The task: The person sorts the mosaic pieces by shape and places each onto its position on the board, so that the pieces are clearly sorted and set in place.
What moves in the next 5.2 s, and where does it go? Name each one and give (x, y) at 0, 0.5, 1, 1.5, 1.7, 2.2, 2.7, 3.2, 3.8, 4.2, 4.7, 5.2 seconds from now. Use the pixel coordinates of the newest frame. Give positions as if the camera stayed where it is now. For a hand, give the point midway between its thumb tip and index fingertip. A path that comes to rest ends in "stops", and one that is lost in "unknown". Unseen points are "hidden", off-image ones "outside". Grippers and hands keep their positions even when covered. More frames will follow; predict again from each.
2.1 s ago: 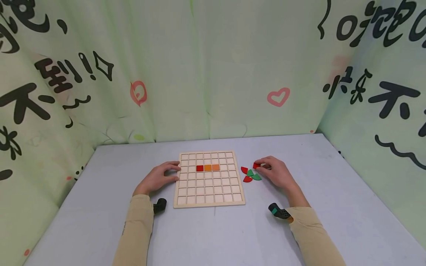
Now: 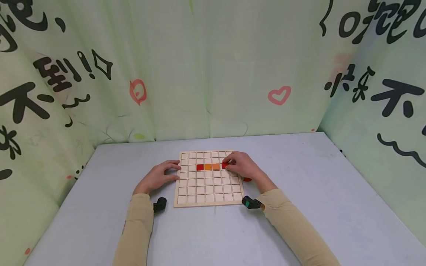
right hand: (230, 164) (228, 165) (229, 164) (229, 164) (229, 164) (231, 163) (239, 162) (256, 164) (264, 171) (264, 173) stops

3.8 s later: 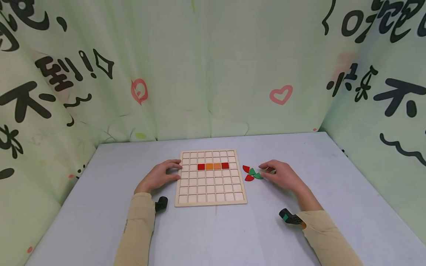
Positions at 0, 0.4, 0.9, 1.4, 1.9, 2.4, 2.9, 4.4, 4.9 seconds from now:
green quarter-circle tile: (258, 176) (258, 176) (258, 177) (261, 175) (259, 174) (246, 171) (221, 169) (201, 173) (200, 173)
right hand: (265, 170) (265, 172) (264, 175) (265, 175) (264, 173) (251, 170) (226, 170) (207, 173) (207, 173)

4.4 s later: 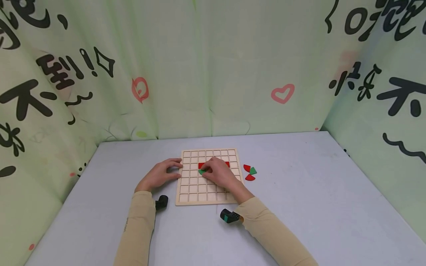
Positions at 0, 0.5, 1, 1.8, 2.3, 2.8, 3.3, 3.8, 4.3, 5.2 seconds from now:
right hand: (208, 172) (208, 172) (208, 172) (210, 170) (215, 168) (237, 163) (255, 163) (259, 167) (258, 169) (261, 171)

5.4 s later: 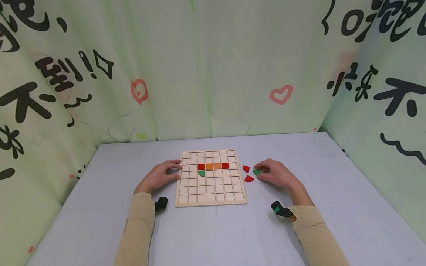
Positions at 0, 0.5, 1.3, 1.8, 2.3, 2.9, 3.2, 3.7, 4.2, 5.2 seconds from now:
green quarter-circle tile: (256, 172) (252, 167) (224, 169) (213, 171) stops
right hand: (261, 171) (257, 166) (230, 169) (219, 169) (215, 172) (215, 172) (215, 171) (216, 172) (216, 171) (235, 161)

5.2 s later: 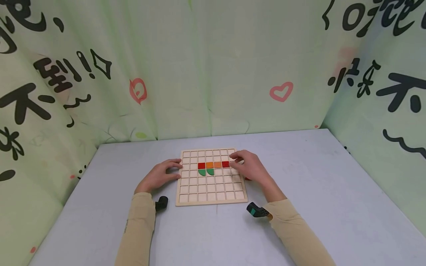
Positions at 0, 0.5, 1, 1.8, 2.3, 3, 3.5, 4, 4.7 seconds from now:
red quarter-circle tile: (250, 177) (250, 177) (250, 177) (248, 177) (250, 177) (252, 177) (252, 176) (249, 172) (232, 168)
right hand: (235, 160) (251, 161) (258, 171) (255, 176) (255, 177) (257, 176) (256, 176) (254, 172) (236, 168)

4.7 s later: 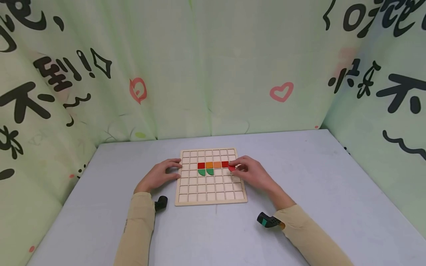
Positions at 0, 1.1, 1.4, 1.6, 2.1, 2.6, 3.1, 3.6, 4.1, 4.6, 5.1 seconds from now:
red quarter-circle tile: (232, 168) (218, 171) stops
right hand: (236, 168) (223, 171) (223, 171) (223, 171) (223, 171) (223, 170) (224, 171) (229, 167) (248, 160) (253, 162) (253, 164)

